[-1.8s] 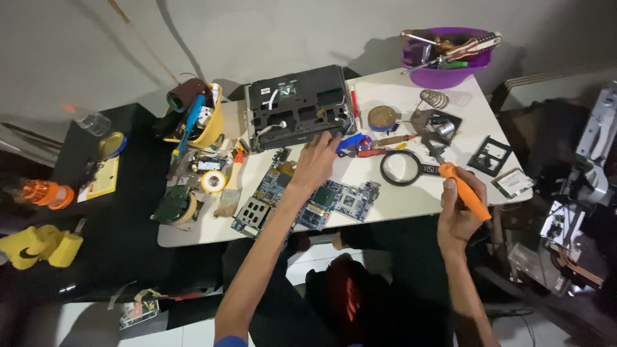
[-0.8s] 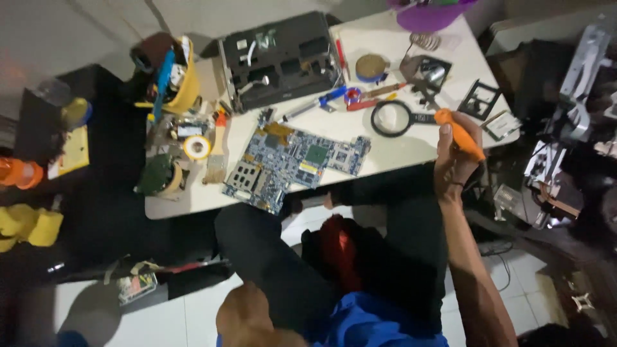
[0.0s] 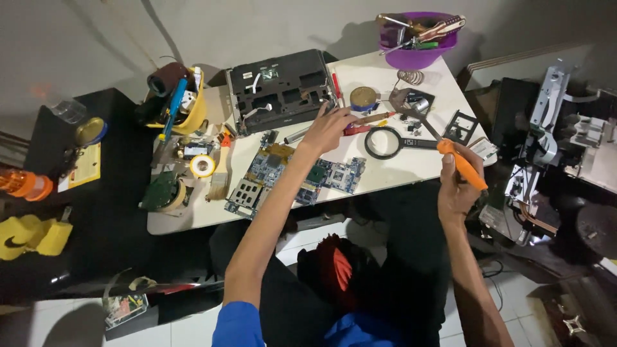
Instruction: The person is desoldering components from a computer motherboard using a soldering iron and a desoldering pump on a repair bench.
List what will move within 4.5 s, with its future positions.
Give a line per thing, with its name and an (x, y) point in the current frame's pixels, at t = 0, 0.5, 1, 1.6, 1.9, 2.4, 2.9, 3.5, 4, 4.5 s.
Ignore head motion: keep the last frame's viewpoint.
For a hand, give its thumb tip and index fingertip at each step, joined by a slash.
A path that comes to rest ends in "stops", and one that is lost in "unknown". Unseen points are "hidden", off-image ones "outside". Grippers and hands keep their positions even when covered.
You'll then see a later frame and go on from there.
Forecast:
orange-handled soldering iron: (449, 150) (438, 148) (384, 127) (377, 134) (394, 136) (429, 130) (435, 129) (417, 140) (408, 140) (406, 142)
small red and purple solder wire spool: (343, 121) (337, 119) (338, 136) (338, 140) (328, 142) (324, 146) (331, 149) stops
left hand: (340, 134)/(358, 121) (338, 128)/(346, 115) (343, 141)/(356, 139) (351, 146)/(354, 144) (342, 146)/(346, 145) (339, 153)/(333, 155) (345, 156)/(339, 158) (340, 158)/(335, 160) stops
right hand: (449, 154)/(456, 144) (430, 157)/(437, 143) (366, 149)/(372, 141) (361, 148)/(367, 142) (376, 146)/(384, 142) (437, 131)/(427, 122) (443, 129)/(434, 121) (427, 130)/(412, 135) (413, 130)/(401, 138) (412, 130)/(401, 139)

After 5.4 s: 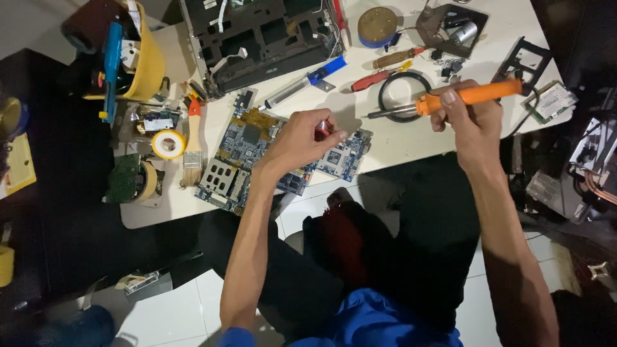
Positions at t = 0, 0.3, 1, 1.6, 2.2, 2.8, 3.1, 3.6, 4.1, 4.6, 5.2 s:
orange-handled soldering iron: (441, 102) (447, 134) (416, 173) (414, 171) stops
right hand: (446, 92)/(435, 100) (454, 134)/(451, 125) (409, 177)/(418, 164) stops

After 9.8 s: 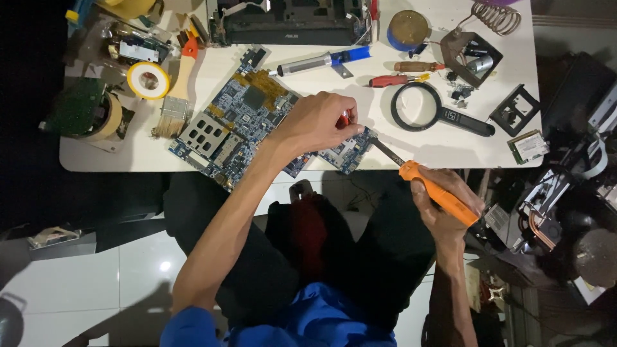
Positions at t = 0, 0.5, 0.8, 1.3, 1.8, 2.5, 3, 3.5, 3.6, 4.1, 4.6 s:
small red and purple solder wire spool: (344, 119) (344, 119) (345, 119) (345, 118) (345, 118) (342, 96) (340, 98) (335, 99) (335, 99) (335, 99) hidden
blue and silver desoldering pump: (324, 61) (324, 61) (324, 61) (324, 61) (324, 61) (324, 61) (324, 61) (324, 61) (327, 56) (328, 34) (358, 57)
left hand: (356, 129)/(351, 128) (356, 129)/(352, 127) (356, 130)/(352, 127) (357, 129)/(355, 127) (358, 129)/(351, 127) (347, 97)/(353, 89) (349, 104)/(358, 89) (311, 77)/(325, 54) (312, 78)/(324, 53) (324, 44)/(341, 20) (347, 53)/(364, 26)
right hand: (413, 178)/(421, 172) (414, 177)/(422, 171) (413, 179)/(421, 171) (416, 177)/(424, 173) (413, 178)/(422, 171) (415, 180)/(423, 171) (415, 178)/(423, 171) (418, 183)/(423, 174) (420, 183)/(427, 173) stops

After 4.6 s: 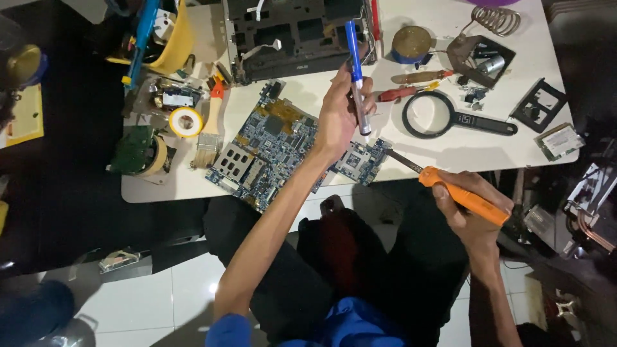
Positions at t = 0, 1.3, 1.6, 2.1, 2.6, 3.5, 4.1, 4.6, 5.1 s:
left hand: (349, 77)/(364, 50) (361, 84)/(362, 57) (361, 83)/(364, 59) stops

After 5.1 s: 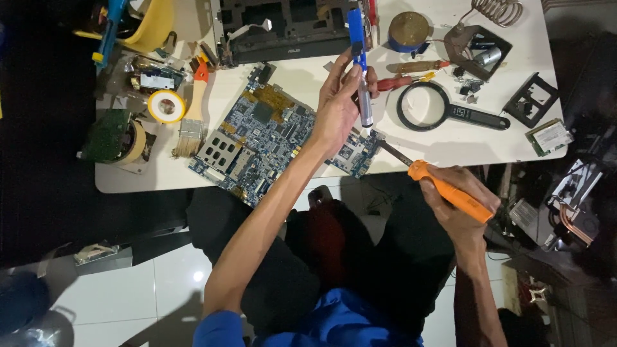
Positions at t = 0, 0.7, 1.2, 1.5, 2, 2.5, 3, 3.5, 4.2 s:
orange-handled soldering iron: (427, 175) (426, 177) (425, 177) (425, 177) (425, 177) (441, 173) (444, 173) (442, 171) (454, 159)
blue and silver desoldering pump: (361, 69) (364, 70) (368, 72) (371, 72) (372, 73) (338, 70) (338, 116) (349, 125) (334, 78)
left hand: (355, 74)/(359, 48) (358, 76)/(362, 48) (364, 78)/(369, 48) (368, 82)/(370, 48) (371, 81)/(375, 50) (323, 58)/(357, 69) (314, 70)/(324, 127) (346, 106)/(358, 117) (335, 72)/(339, 48)
right hand: (423, 179)/(433, 169) (422, 179)/(429, 171) (422, 180)/(429, 170) (422, 179)/(429, 170) (421, 178)/(427, 171) (440, 178)/(449, 166) (442, 174)/(449, 165) (440, 177)/(448, 165) (464, 157)/(463, 152)

